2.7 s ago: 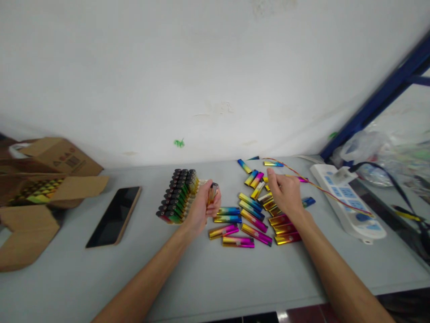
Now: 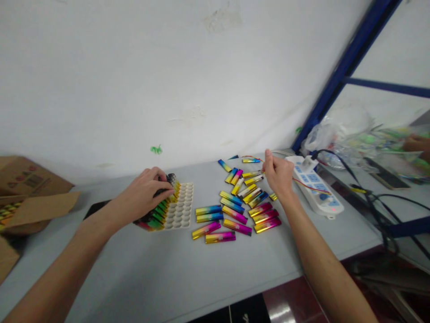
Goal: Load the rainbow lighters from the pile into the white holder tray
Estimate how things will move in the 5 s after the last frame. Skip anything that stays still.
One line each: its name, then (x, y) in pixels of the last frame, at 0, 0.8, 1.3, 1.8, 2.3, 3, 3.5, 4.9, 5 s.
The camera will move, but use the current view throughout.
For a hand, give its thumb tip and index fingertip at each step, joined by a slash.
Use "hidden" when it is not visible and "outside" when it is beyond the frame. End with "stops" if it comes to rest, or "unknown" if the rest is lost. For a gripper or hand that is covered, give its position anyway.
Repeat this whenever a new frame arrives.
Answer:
rainbow lighter: (237, 186) (237, 186) (237, 186) (237, 186) (237, 186) (229, 179) (194, 198) (186, 201) (186, 200)
left hand: (175, 192)/(174, 194) (167, 199)/(170, 190) (167, 200)/(171, 188) (165, 200)/(167, 191) (221, 191)/(221, 192) (231, 182)/(234, 179) (197, 187)/(203, 202) (187, 190)/(188, 208) (184, 185)/(192, 202)
right hand: (267, 152)/(264, 173) (269, 152)/(266, 172) (267, 152)/(266, 173) (267, 152)/(266, 172) (263, 154)/(267, 173) (265, 153)/(267, 175) (236, 169)/(244, 180) (234, 172)/(238, 179) (234, 172)/(238, 179)

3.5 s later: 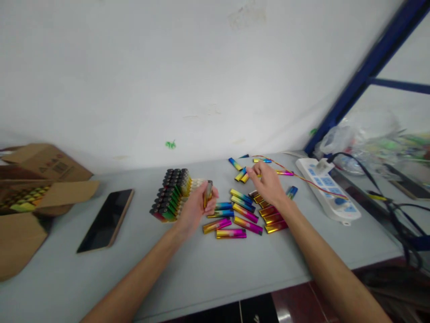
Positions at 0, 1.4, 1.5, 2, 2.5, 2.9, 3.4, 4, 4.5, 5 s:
rainbow lighter: (208, 193) (198, 195) (199, 194) (185, 187) (184, 193) (184, 194) (183, 191) (183, 187) stops
rainbow lighter: (259, 189) (259, 189) (259, 189) (259, 189) (259, 189) (259, 189) (259, 189) (259, 188) (225, 186) (203, 193)
left hand: (212, 182)/(216, 197) (201, 184)/(201, 202) (199, 179)/(205, 196) (191, 179)/(190, 179) (184, 195)/(185, 193) (184, 192)/(184, 192) (214, 193)/(216, 186) (257, 189)/(257, 190) (228, 181)/(226, 183) (205, 178)/(208, 198)
right hand: (249, 167)/(256, 178) (247, 170)/(250, 178) (247, 170)/(250, 177) (244, 172)/(256, 186) (249, 167)/(255, 182) (269, 158)/(265, 169) (287, 150)/(279, 168) (283, 154)/(278, 174) (254, 165)/(262, 173) (247, 171)/(256, 179)

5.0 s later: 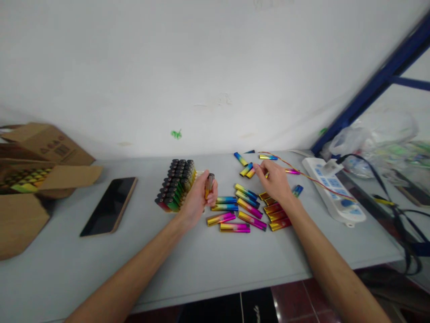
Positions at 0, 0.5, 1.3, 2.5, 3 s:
rainbow lighter: (209, 186) (208, 186) (187, 188) stops
left hand: (212, 171)/(214, 191) (212, 175)/(211, 193) (191, 187)/(188, 185) (258, 198)/(257, 196) (267, 186)/(272, 188)
right hand: (254, 166)/(262, 175) (253, 167)/(261, 176) (253, 166)/(262, 182) (286, 152)/(286, 173) (295, 149)/(290, 157)

